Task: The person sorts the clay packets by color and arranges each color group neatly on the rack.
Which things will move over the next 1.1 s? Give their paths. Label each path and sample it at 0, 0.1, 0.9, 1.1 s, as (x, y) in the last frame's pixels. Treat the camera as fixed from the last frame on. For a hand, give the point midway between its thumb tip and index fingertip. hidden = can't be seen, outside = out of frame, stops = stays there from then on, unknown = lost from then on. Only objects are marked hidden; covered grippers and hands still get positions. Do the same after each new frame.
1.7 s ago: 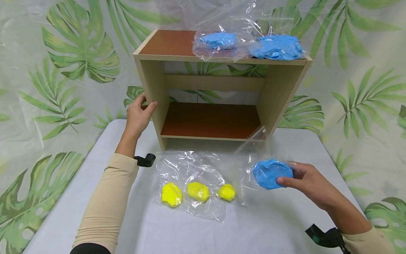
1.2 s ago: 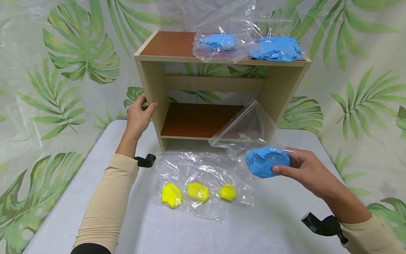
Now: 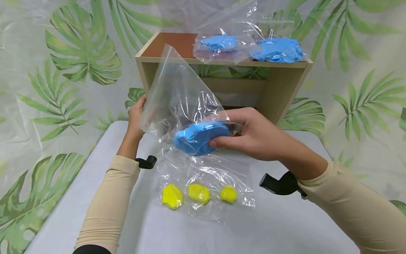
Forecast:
blue clay packet: (200, 138) (193, 133) (177, 56) (178, 22)
right hand: (212, 136) (206, 132) (187, 57) (190, 24)

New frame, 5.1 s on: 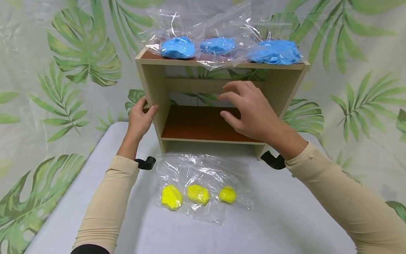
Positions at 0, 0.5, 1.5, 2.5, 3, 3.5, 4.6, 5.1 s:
small yellow clay packet: (227, 195) (227, 195) (227, 195) (226, 191) (226, 190) (229, 187) (240, 177) (240, 168)
right hand: (223, 107) (237, 132) (252, 188) (232, 189) (230, 191) (234, 187) (244, 175) (245, 167)

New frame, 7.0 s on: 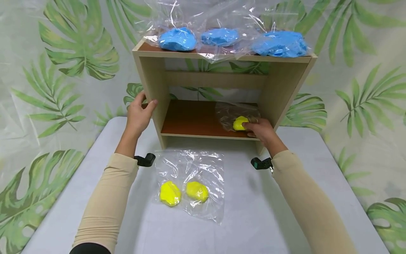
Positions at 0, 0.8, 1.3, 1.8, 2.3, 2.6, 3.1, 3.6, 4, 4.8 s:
right hand: (248, 122) (253, 121) (254, 110) (240, 124) (227, 152) (220, 171) (224, 185) (223, 186) (223, 182) (218, 178)

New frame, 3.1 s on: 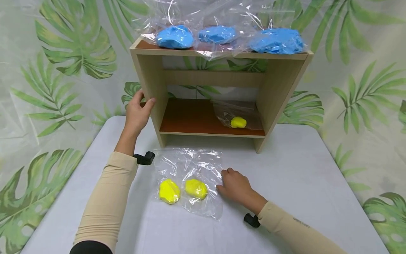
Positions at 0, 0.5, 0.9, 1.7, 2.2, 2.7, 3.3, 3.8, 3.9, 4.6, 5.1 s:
oval yellow clay packet: (196, 188) (196, 188) (196, 188) (197, 187) (208, 189) (205, 194) (205, 194) (218, 197) (216, 199) stops
right hand: (223, 183) (222, 184) (221, 179) (217, 176) (220, 180) (216, 196) (220, 189) (220, 189) (220, 193) (222, 196) (222, 197)

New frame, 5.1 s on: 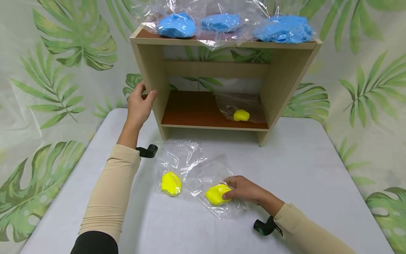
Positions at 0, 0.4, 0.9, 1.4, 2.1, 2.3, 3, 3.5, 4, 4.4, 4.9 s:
oval yellow clay packet: (218, 194) (220, 190) (228, 180) (232, 168) (226, 148) (222, 139) (208, 116) (199, 107) (203, 108) stops
right hand: (224, 191) (226, 186) (233, 175) (238, 165) (233, 145) (229, 137) (217, 115) (209, 105) (211, 105) stops

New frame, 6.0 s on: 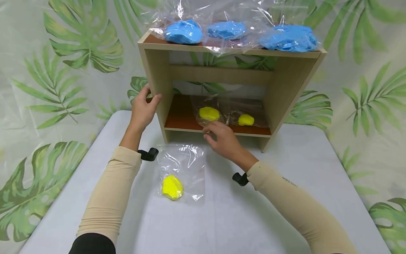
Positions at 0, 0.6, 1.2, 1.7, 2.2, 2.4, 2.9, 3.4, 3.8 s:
rounded yellow clay packet: (172, 187) (172, 187) (172, 187) (178, 187) (214, 183) (219, 184) (221, 189) (220, 186) (219, 183)
right hand: (206, 134) (204, 162) (202, 179) (206, 178) (227, 171) (227, 177) (230, 186) (227, 187) (226, 184)

